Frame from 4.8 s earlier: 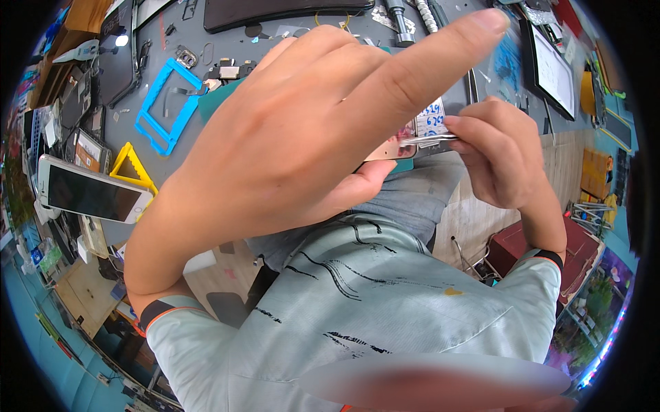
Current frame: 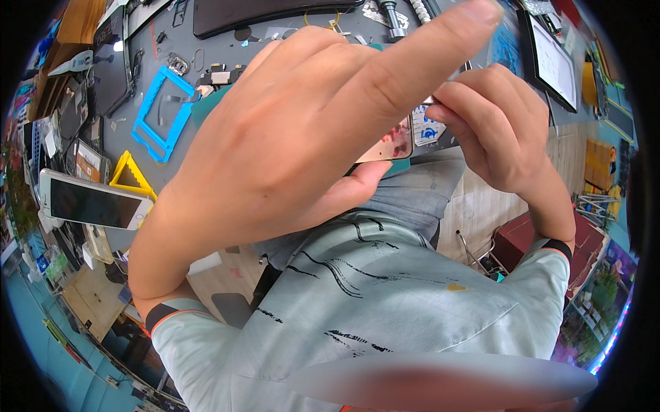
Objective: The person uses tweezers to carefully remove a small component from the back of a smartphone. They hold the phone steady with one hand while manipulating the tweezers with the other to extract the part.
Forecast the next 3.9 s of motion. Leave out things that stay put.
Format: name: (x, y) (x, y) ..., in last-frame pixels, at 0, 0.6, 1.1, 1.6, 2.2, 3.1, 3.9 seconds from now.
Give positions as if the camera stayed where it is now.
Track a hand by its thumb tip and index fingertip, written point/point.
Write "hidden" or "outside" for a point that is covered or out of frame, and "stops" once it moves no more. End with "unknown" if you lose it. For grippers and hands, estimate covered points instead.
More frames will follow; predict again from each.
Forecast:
metal tweezers: (431, 101) (424, 102) (423, 105) hidden hidden (444, 89) (439, 100)
right hand: (435, 107)/(437, 83) (433, 112)/(427, 89) (435, 117)/(425, 90) (436, 101)/(429, 82) (431, 100)/(425, 80) (440, 108)/(439, 84) (430, 111)/(425, 78)

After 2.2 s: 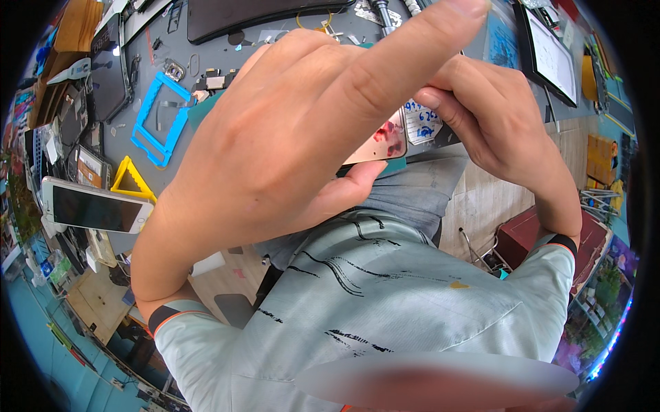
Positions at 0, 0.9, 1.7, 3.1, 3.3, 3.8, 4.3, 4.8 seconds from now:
metal tweezers: hidden (439, 86) (435, 98) hidden hidden hidden (419, 113) hidden
left hand: (349, 138)/(447, 30) (353, 128)/(456, 34) (356, 123)/(467, 31) (359, 131)/(476, 29) (359, 135)/(468, 37) (352, 140)/(437, 44) (353, 132)/(436, 38) (358, 148)/(485, 30)
right hand: (426, 97)/(420, 78) (435, 106)/(434, 81) (426, 109)/(420, 76) (429, 105)/(420, 85) (426, 93)/(415, 71) (437, 84)/(428, 68) (429, 123)/(416, 94) (430, 106)/(422, 84)

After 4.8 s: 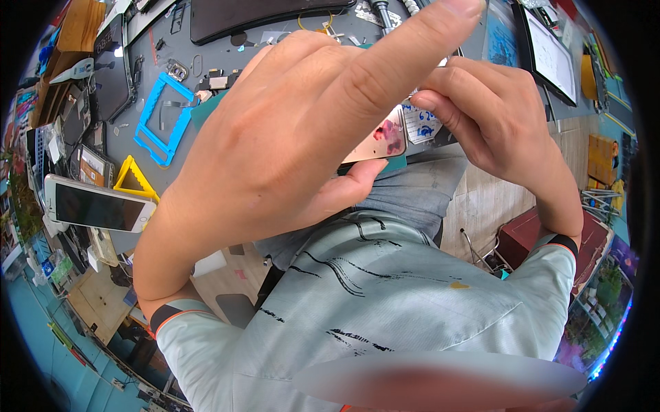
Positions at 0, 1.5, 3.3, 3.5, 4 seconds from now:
metal tweezers: hidden (434, 90) (440, 109) (426, 112) (424, 118)
left hand: (359, 147)/(483, 29) (356, 148)/(439, 48) unknown
right hand: (430, 106)/(423, 85) (425, 102)/(415, 78) (446, 124)/(412, 100) (447, 120)/(417, 91) (449, 124)/(428, 99)

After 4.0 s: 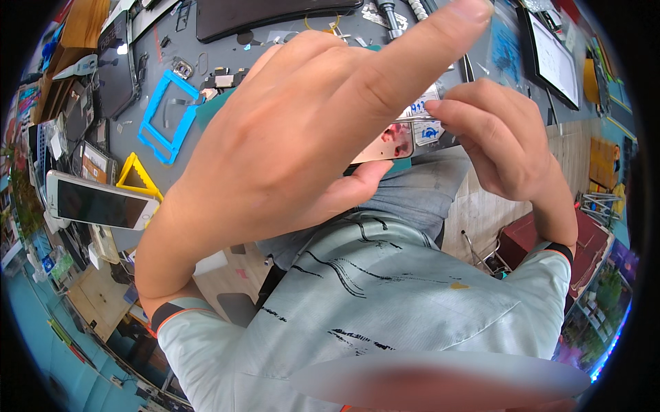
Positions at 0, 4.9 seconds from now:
metal tweezers: (429, 119) (421, 108)

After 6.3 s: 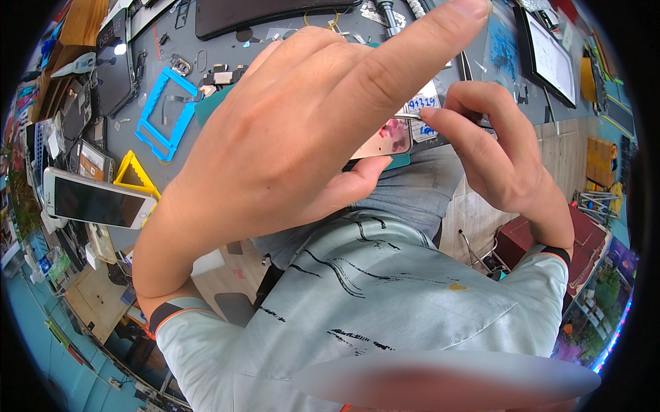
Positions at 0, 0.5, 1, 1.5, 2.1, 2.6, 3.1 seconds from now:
metal tweezers: (433, 117) (430, 124) (421, 106) (444, 117) (418, 99) (441, 102) (421, 97)
left hand: (360, 146)/(474, 17) (360, 150)/(464, 20) (361, 125)/(480, 41) (370, 139)/(523, 17) (357, 140)/(462, 29) (357, 131)/(468, 36) (356, 136)/(478, 28)
right hand: (449, 130)/(427, 106) (448, 132)/(430, 101) (446, 113)/(430, 90) (448, 135)/(428, 109) (454, 118)/(423, 83) (454, 127)/(417, 89) (457, 116)/(422, 77)

